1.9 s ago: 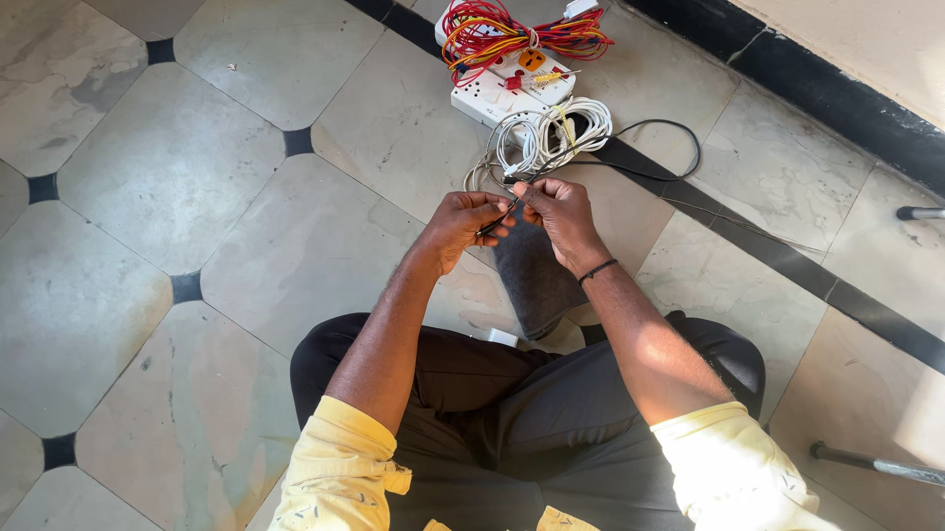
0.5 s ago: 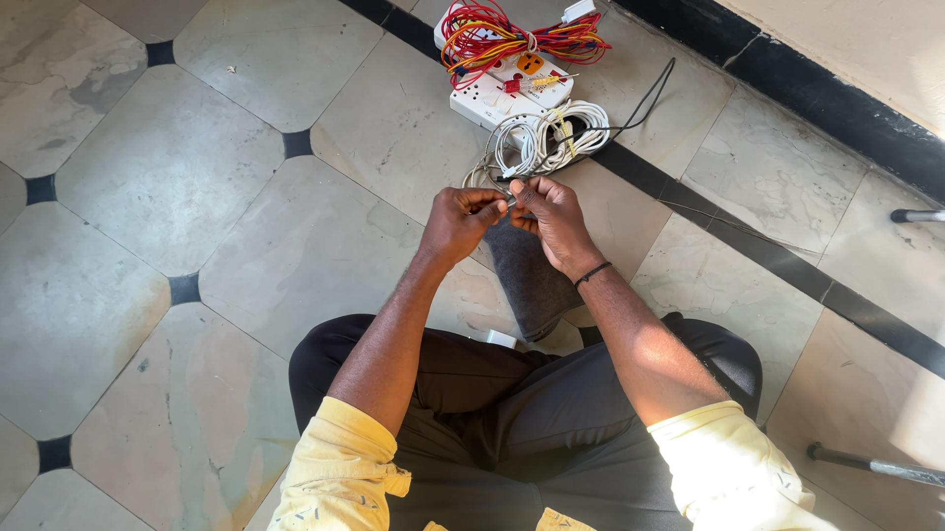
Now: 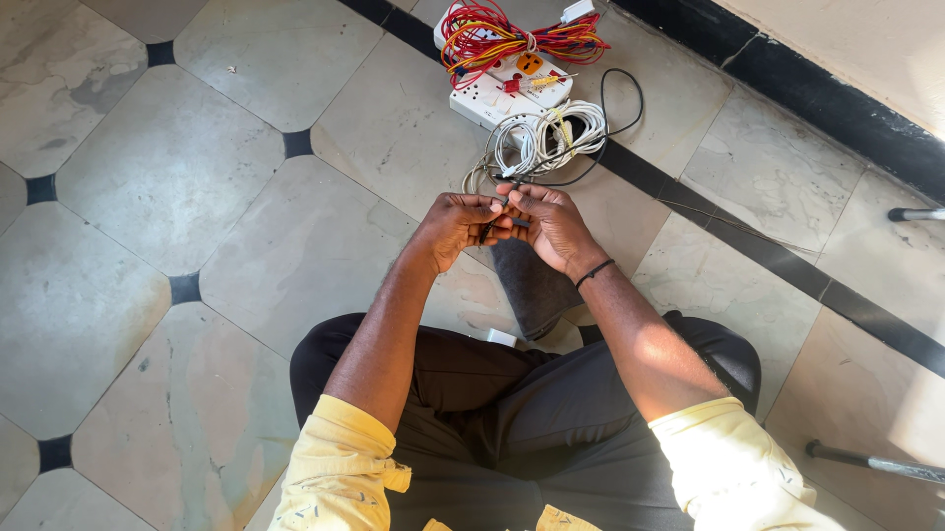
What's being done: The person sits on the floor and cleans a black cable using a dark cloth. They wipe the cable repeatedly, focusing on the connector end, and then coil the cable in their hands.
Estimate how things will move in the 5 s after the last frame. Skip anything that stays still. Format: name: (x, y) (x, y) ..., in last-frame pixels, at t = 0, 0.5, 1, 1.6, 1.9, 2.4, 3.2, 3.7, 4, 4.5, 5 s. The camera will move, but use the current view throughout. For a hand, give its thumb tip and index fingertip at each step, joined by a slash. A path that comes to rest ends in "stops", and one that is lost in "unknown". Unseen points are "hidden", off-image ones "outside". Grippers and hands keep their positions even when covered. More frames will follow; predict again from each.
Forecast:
left hand: (498, 202)/(507, 208) (502, 211)/(505, 213) (495, 200)/(504, 212) (502, 204)/(506, 210) (502, 214)/(492, 212) (502, 217)/(485, 202) (496, 200)/(499, 207) stops

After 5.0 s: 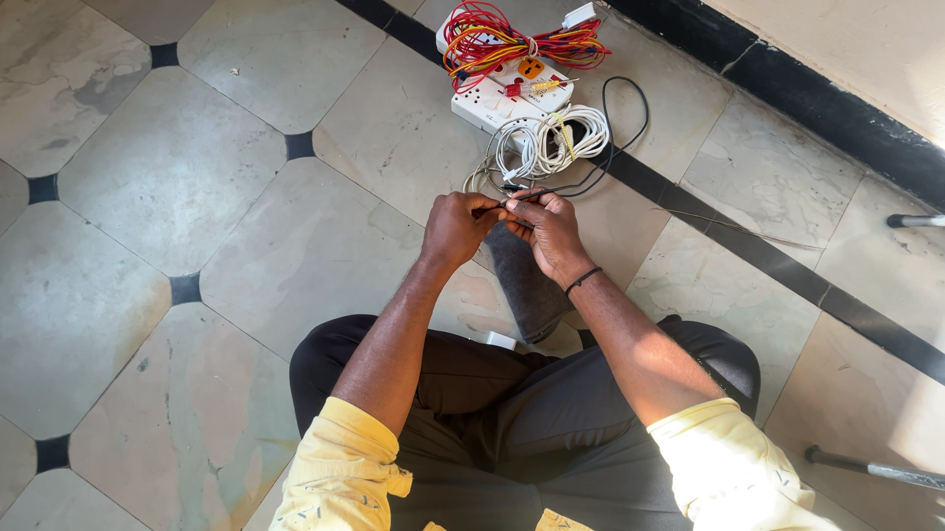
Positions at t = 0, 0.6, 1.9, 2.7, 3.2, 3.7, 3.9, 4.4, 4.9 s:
black USB cable: (608, 159) (607, 160) (607, 162) (605, 159) (610, 162) (607, 161) (600, 157) (579, 161) (607, 148)
dark grey cloth: (530, 283) (530, 283) (530, 283) (530, 283) (530, 283) (530, 283) (529, 278) (527, 281) (508, 242)
left hand: (501, 215)/(498, 209) (503, 204)/(506, 211) (503, 203)/(502, 193) (495, 194)/(503, 201) (498, 200)/(502, 219) (494, 200)/(501, 215) (474, 183)/(484, 196) (466, 178)/(480, 186) (503, 200)/(501, 192)
right hand: (514, 201)/(516, 197) (516, 201)/(522, 191) (519, 199)/(525, 193) (517, 200)/(525, 191) (511, 208)/(518, 198) (506, 215)/(505, 200) (518, 230)/(538, 192) (510, 263)/(530, 247) (510, 213)/(502, 200)

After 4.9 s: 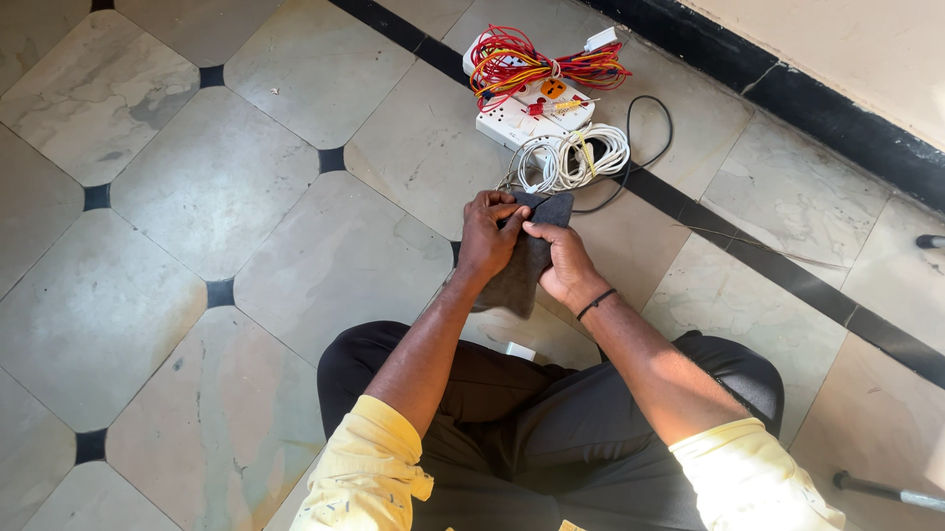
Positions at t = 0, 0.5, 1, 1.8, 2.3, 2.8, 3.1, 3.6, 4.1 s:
black USB cable: (626, 165) (627, 161) (638, 154) (627, 147) (631, 149) (554, 214) (545, 217) stops
dark grey cloth: (529, 254) (545, 242) (573, 214) (551, 224) (571, 208) (589, 199) stops
left hand: (524, 214)/(523, 206) (535, 222)/(536, 219) (534, 230)/(528, 232) (535, 226)/(530, 226) (529, 239)/(524, 239) (516, 245)/(515, 244) (503, 212)/(508, 236) (509, 228)/(517, 240) (511, 242)/(510, 248)
right hand: (531, 226)/(523, 214) (546, 215)/(557, 203) (587, 189)/(589, 179) (553, 200)/(573, 196) (591, 181)/(601, 171) (625, 166)/(634, 156) (629, 167)/(641, 159) (629, 167)/(641, 164) (619, 169)/(632, 159)

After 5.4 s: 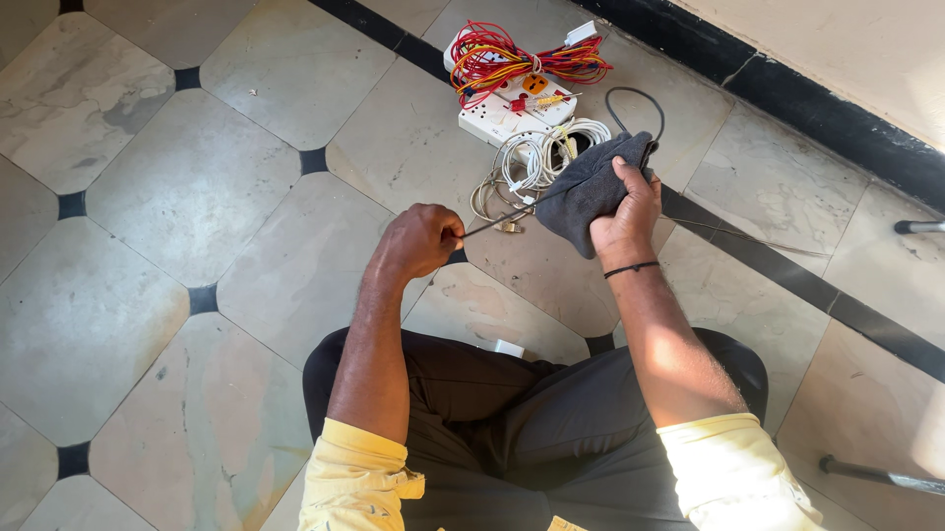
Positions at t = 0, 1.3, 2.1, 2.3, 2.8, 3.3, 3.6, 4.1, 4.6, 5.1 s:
black USB cable: (509, 217) (501, 220) (508, 198) (509, 209) (495, 176) (496, 226) (444, 217) (483, 187) (459, 165) (507, 153)
dark grey cloth: (589, 192) (564, 196) (559, 197) (560, 196) (603, 180) (553, 195) (542, 195) (540, 215) (543, 214) (521, 242)
left hand: (457, 244)/(455, 238) (504, 222)/(505, 219) (523, 210)/(493, 167) (528, 214)/(514, 214) (469, 190)/(455, 195) (531, 232)/(499, 205) (549, 238)/(521, 224) (480, 197)/(480, 195) (453, 187)/(466, 183) (506, 215)/(505, 195)
right hand: (619, 160)/(632, 156) (606, 167)/(615, 153) (586, 170)/(594, 152) (589, 169)/(596, 150) (652, 145)/(645, 132) (581, 165)/(592, 157) (561, 177)/(574, 170) (537, 194)/(560, 175) (548, 191)/(569, 171) (518, 204)/(534, 186)

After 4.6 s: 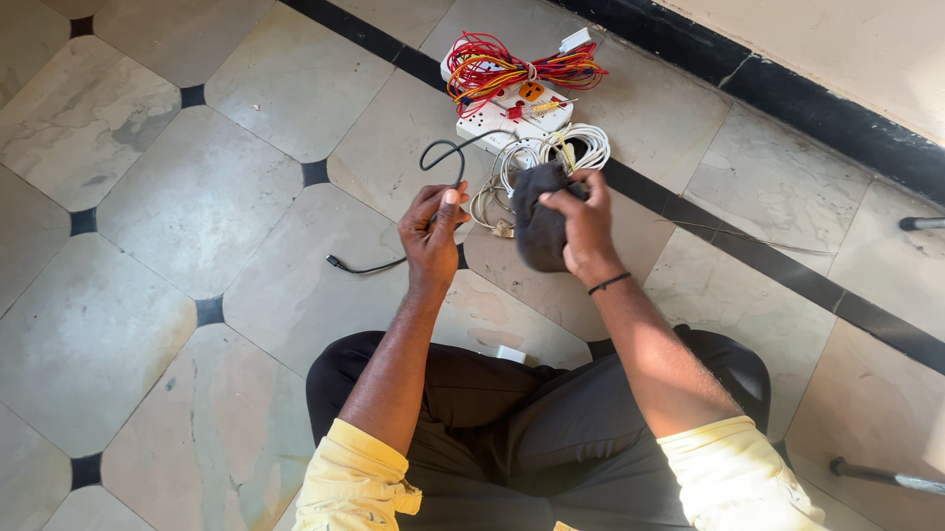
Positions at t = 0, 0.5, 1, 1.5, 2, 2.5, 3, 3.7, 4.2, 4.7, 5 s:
black USB cable: (459, 171) (506, 159) (483, 174) (505, 175) (481, 161) (452, 150) (459, 162) (447, 144) (461, 134) (472, 198) (475, 187)
dark grey cloth: (540, 218) (518, 247) (547, 233) (551, 260) (551, 260) (551, 260) (551, 260) (546, 240) (520, 219) (547, 199) (577, 230)
left hand: (453, 193)/(466, 189) (506, 219)/(504, 200) (477, 198)/(474, 187) (496, 209)/(496, 196) (465, 199)/(462, 185) (517, 220)/(495, 190) (533, 232)/(545, 239) (469, 194)/(480, 200) (491, 211)/(498, 209) (497, 263)/(514, 260) (479, 210)/(490, 212)
right hand: (548, 196)/(569, 176) (518, 209)/(535, 191) (545, 199)/(561, 181) (526, 202)/(543, 171) (594, 156)/(579, 158) (597, 167)/(586, 171) (582, 173)/(559, 165) (545, 233)/(559, 203) (517, 221)/(535, 169) (550, 191)/(577, 158) (575, 217)/(589, 178)

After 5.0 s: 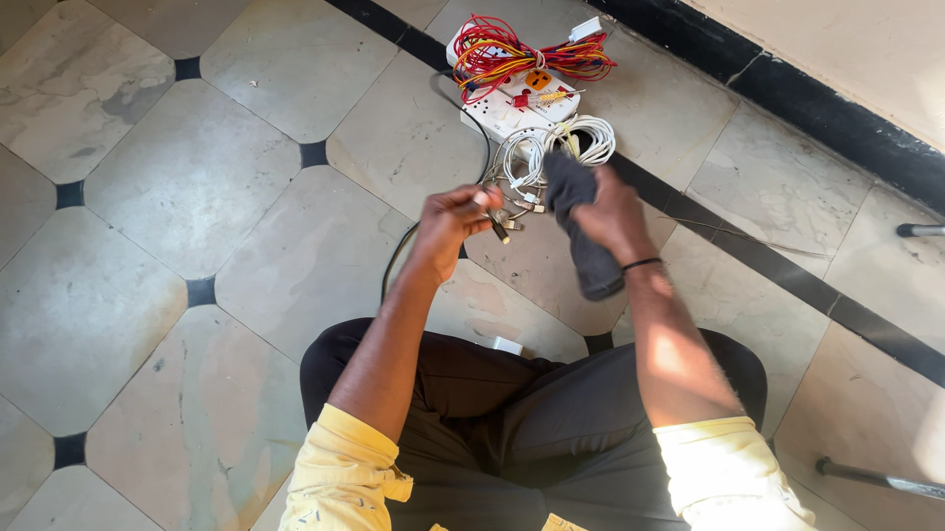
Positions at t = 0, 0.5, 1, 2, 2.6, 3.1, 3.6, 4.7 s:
black USB cable: (481, 174) (450, 144) (430, 177) (437, 219) (438, 219) (435, 219) (431, 216) (433, 203)
dark grey cloth: (580, 221) (555, 255) stops
left hand: (485, 198)/(495, 200) (483, 186)/(495, 183) (504, 209)/(505, 198) (521, 219)/(521, 202) (513, 217)/(525, 214) (517, 205)/(515, 194) (516, 209)/(516, 202) (493, 190)/(498, 186)
right hand: (578, 208)/(593, 170) (516, 210)/(515, 186) (532, 205)/(527, 194) (530, 191)/(540, 179) (535, 187)/(530, 152) (532, 196)/(533, 163) (522, 194)/(526, 158) (506, 206)/(510, 204)

